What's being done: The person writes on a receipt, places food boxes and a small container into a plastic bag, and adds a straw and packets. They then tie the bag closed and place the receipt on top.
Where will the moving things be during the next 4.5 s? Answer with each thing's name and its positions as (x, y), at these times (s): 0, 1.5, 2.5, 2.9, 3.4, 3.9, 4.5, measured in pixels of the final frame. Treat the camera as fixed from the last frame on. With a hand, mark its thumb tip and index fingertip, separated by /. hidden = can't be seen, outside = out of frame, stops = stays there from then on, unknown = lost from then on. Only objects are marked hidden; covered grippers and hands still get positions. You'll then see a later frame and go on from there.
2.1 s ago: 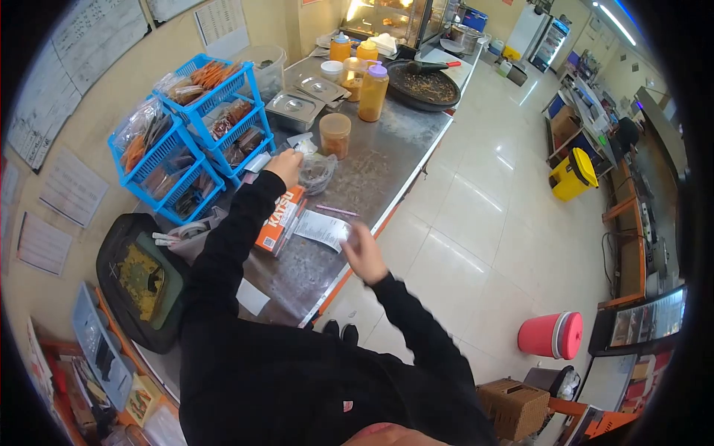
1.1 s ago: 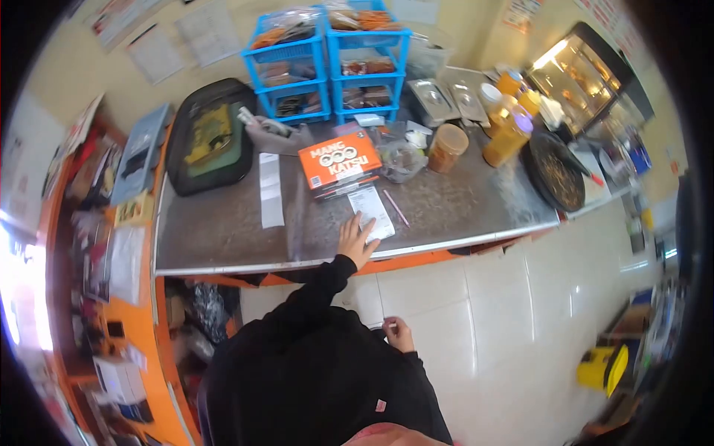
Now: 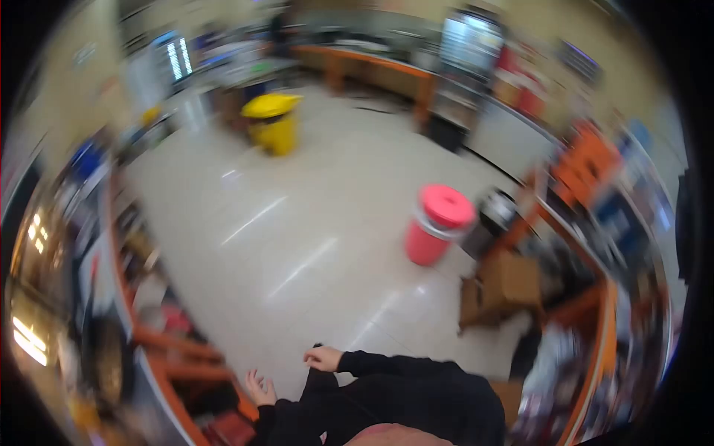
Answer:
left hand: (269, 380)/(254, 368) (501, 297)/(497, 291) (479, 278)/(474, 275) (361, 251)/(356, 253) (284, 208)/(279, 206) (259, 195)/(256, 203) (214, 119)/(212, 120)
right hand: (307, 364)/(304, 360) (517, 351)/(513, 352) (505, 342)/(502, 346) (470, 297)/(469, 300) (387, 195)/(390, 197) (285, 130)/(286, 131) (276, 122)/(279, 124)

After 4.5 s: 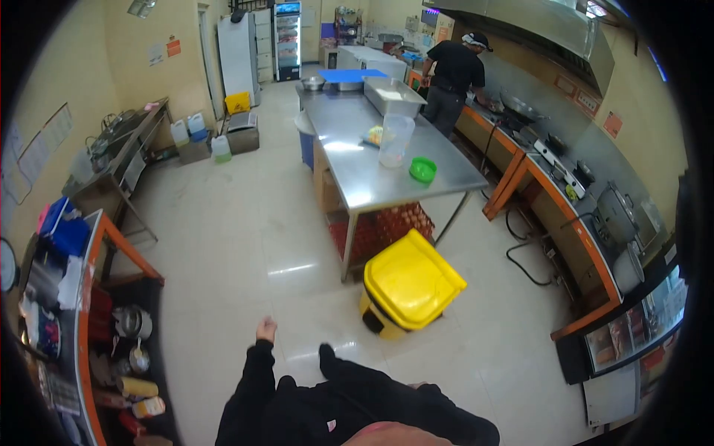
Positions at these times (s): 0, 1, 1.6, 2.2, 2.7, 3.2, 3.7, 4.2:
yellow Nestea pouch: (374, 136) (374, 136) (374, 136) (374, 132) (354, 129) (361, 145) (360, 129) hidden
left hand: (274, 325)/(269, 317) (310, 145)/(311, 141) (359, 142)/(353, 139) (369, 139)/(370, 135) (348, 137)/(347, 134) (354, 148)/(353, 148) (369, 184)/(382, 170) (308, 258)/(331, 257)
right hand: (405, 384)/(407, 385) (345, 159)/(349, 164) (345, 157)/(348, 162) (348, 159)/(351, 162) (342, 168)/(345, 172) (340, 173)/(343, 176) (337, 199)/(337, 203) (221, 285)/(218, 283)

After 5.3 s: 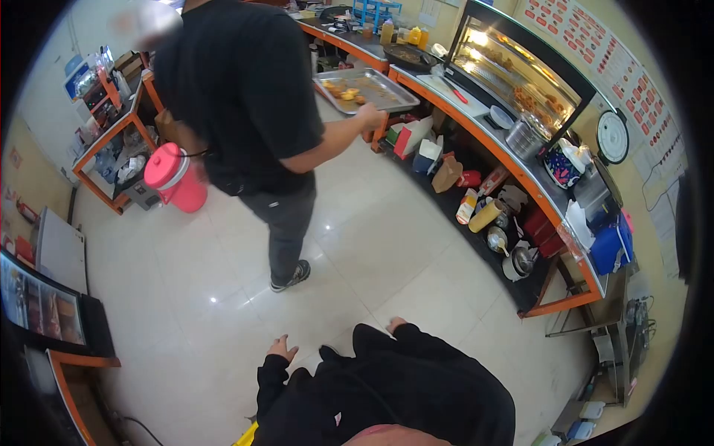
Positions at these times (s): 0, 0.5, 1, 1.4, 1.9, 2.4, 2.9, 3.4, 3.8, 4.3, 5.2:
left hand: (298, 349)/(285, 334) (266, 300)/(259, 295) (239, 260)/(235, 257) (261, 205)/(257, 205) (217, 229)/(214, 233) (238, 125)/(237, 129) (239, 112)/(236, 116) (268, 55)/(267, 54) (331, 24)/(333, 23) (333, 29)/(339, 27) (332, 30)/(340, 27)
right hand: (385, 327)/(390, 326) (378, 309)/(382, 307) (334, 262)/(341, 265) (350, 282)/(355, 290) (333, 216)/(339, 221) (311, 171)/(316, 176) (307, 101)/(311, 104) (311, 40)/(311, 42) (339, 31)/(342, 31) (341, 26)/(342, 26) (335, 29)/(336, 29)

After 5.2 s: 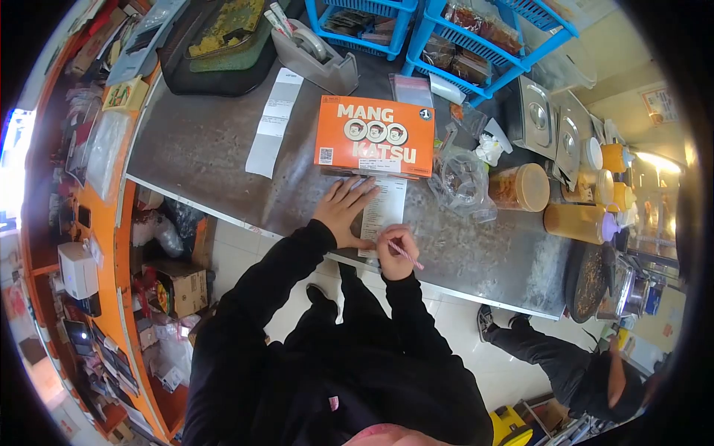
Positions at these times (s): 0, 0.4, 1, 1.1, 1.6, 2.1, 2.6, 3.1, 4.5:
pink pen: (405, 255) (401, 260) (413, 263) (402, 265) (425, 258) hidden hidden hidden hidden
green and orange sauce packets: hidden hidden hidden hidden hidden hidden (113, 98) hidden (456, 230)
left hand: (370, 243)/(377, 192) (368, 250)/(375, 202) (366, 251)/(371, 198) (365, 250)/(370, 198) (368, 253)/(373, 199) (196, 183)/(184, 153) (118, 99)/(116, 97) (132, 88)/(130, 87) (296, 250)/(305, 232)
right hand: (382, 237)/(387, 237) (381, 243)/(384, 245) (389, 243)/(396, 245) (381, 246)/(387, 249) (406, 239)/(412, 236) (377, 223)/(396, 226) (156, 175)/(157, 171) (168, 166)/(168, 162) (448, 238)/(467, 228)

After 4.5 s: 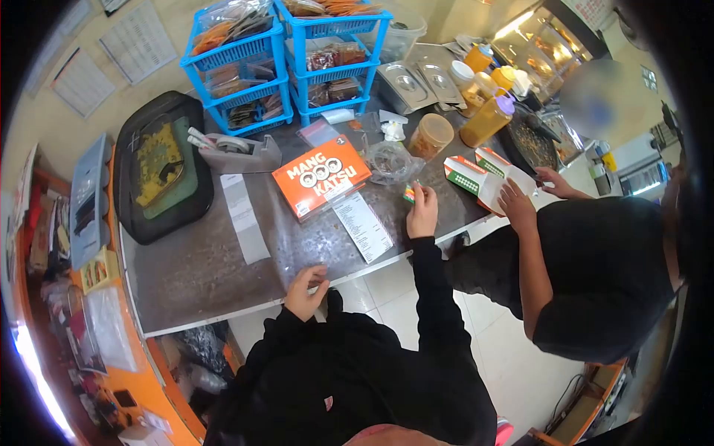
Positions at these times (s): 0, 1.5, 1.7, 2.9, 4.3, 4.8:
large clear plastic bag: (112, 329) (112, 329) (112, 329) (116, 329) (145, 331) (200, 380)
left hand: (325, 283)/(322, 267) (110, 269)/(96, 269) (130, 315)/(114, 308) (126, 337)/(111, 332) (116, 359)/(111, 349) (135, 418)/(135, 395)
right hand: (411, 203)/(416, 187) (254, 236)/(259, 235) (206, 262)/(208, 258) (121, 319)/(119, 315) (153, 351)/(146, 336) (222, 340)/(217, 345)

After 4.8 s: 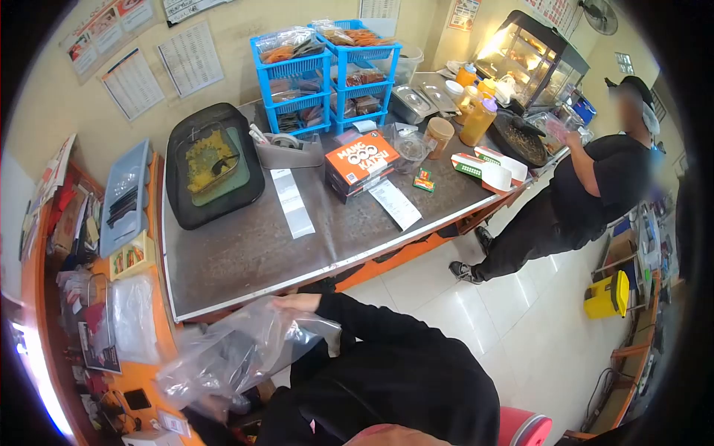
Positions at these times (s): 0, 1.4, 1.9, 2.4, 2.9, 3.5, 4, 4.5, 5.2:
large clear plastic bag: (240, 355) (195, 328) (208, 332) (187, 355) (178, 351) (230, 336) (190, 299) (129, 289) (128, 288)
small clear plastic sleeve: (125, 230) (125, 230) (125, 230) (125, 230) (125, 230) (125, 230) (125, 230) (125, 230) (111, 217)
left hand: (157, 386)/(163, 361) (153, 375)/(165, 350) (179, 371)/(186, 368) (176, 364)/(182, 367) (167, 363)/(155, 359) (182, 349)/(184, 354) (173, 354)/(175, 351) (132, 312)/(131, 300) (124, 309)/(125, 308)
right hand: (275, 298)/(266, 310) (229, 263)/(223, 284) (228, 284)/(223, 274) (187, 372)/(191, 364) (204, 335)/(207, 326) (275, 272)/(268, 263) (171, 225)/(171, 223) (127, 222)/(126, 222) (114, 207)/(116, 206)

